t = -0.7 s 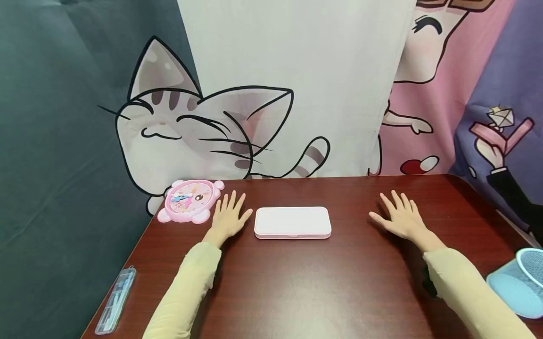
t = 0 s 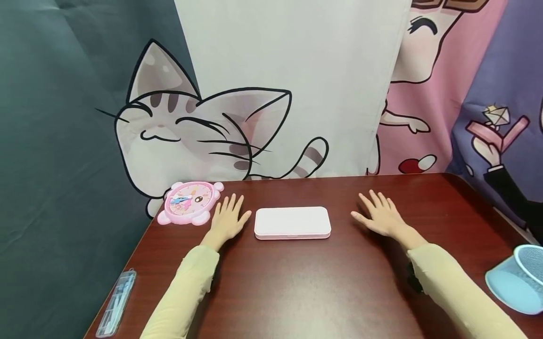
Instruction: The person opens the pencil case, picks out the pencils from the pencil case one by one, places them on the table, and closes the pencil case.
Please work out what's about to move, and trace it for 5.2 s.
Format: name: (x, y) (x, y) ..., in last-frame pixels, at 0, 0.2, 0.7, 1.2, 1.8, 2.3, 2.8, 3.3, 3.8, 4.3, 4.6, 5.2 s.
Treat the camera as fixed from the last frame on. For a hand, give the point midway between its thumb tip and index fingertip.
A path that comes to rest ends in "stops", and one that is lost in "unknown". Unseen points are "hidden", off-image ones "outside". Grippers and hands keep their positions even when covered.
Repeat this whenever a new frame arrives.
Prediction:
pink pencil case: (293, 222) (293, 222) (285, 223) (288, 222) (288, 223) (292, 223) (288, 223) (287, 223) (291, 222) (293, 217) (293, 211) (292, 211)
right hand: (357, 205) (337, 207) (295, 223) (291, 230) (302, 230) (318, 224) (297, 230) (293, 230) (313, 223) (325, 196) (328, 197) (308, 218)

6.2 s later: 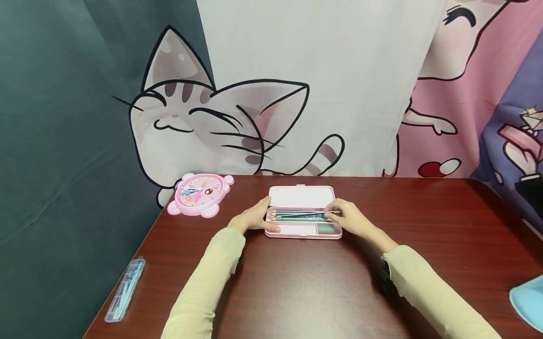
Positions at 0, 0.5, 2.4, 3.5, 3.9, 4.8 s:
dark blue pencil: (306, 211) (349, 207) (375, 204) stops
dark blue pencil with white lettering: (303, 215) (303, 215) (303, 215) (302, 213) (304, 210) (353, 202)
right hand: (326, 214) (367, 208) (393, 208) (318, 217) (320, 213) (366, 206)

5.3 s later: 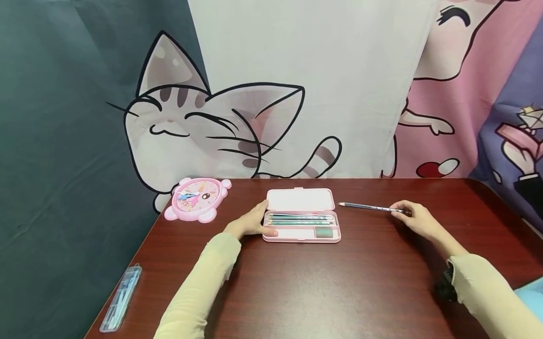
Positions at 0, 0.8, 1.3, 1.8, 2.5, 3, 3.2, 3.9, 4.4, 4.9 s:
teal pencil: hidden hidden hidden (301, 221) (298, 219) (299, 217) (301, 218) (318, 212) (359, 204) (376, 211)
right hand: (393, 212) (390, 214) (386, 212) (352, 212) (314, 221) (315, 220) (315, 219) (334, 214) (376, 209) (393, 214)

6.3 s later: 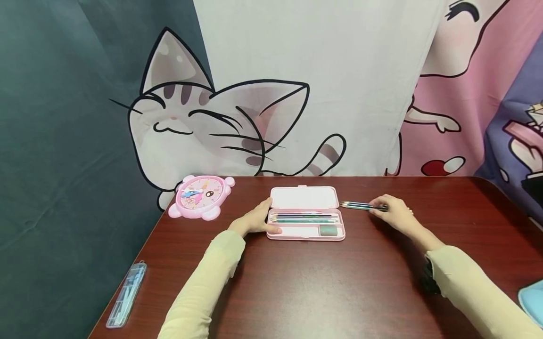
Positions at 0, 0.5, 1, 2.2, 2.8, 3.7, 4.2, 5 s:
teal pencil: (305, 221) (305, 221) (303, 220) (330, 212) (377, 209) stops
right hand: (371, 209) (330, 217) (319, 222) (355, 214) (398, 213) (397, 214) (383, 213) (321, 218)

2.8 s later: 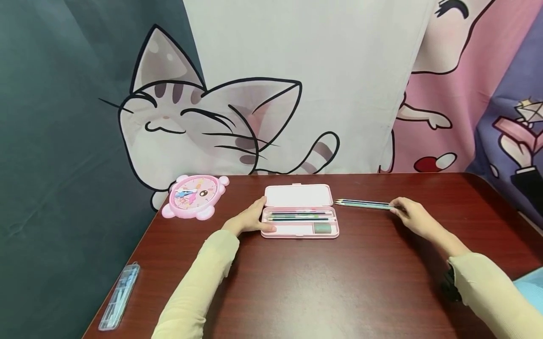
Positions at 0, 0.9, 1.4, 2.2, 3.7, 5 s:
dark blue pencil: (300, 218) (300, 218) (300, 218) (298, 214) (358, 201) (369, 211)
right hand: (391, 210) (391, 211) (376, 210) (315, 216) (375, 205) (384, 214)

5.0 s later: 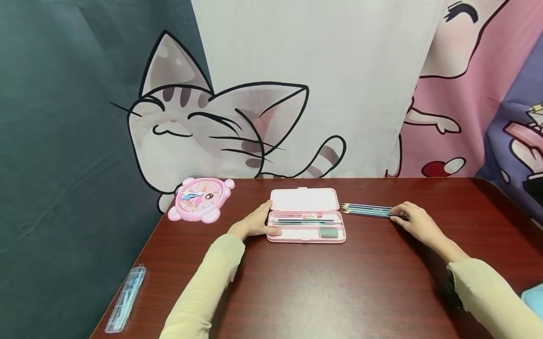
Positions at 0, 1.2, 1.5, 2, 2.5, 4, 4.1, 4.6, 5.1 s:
dark blue pencil: (306, 223) (304, 222) (307, 219) (363, 209) (380, 218) (381, 224) stops
teal pencil: hidden hidden hidden (306, 224) (306, 224) (304, 222) (305, 221) (333, 217) (376, 220)
right hand: (392, 219) (325, 227) (334, 222) (378, 217) (402, 222) (327, 226) (328, 226) (354, 219) (401, 225)

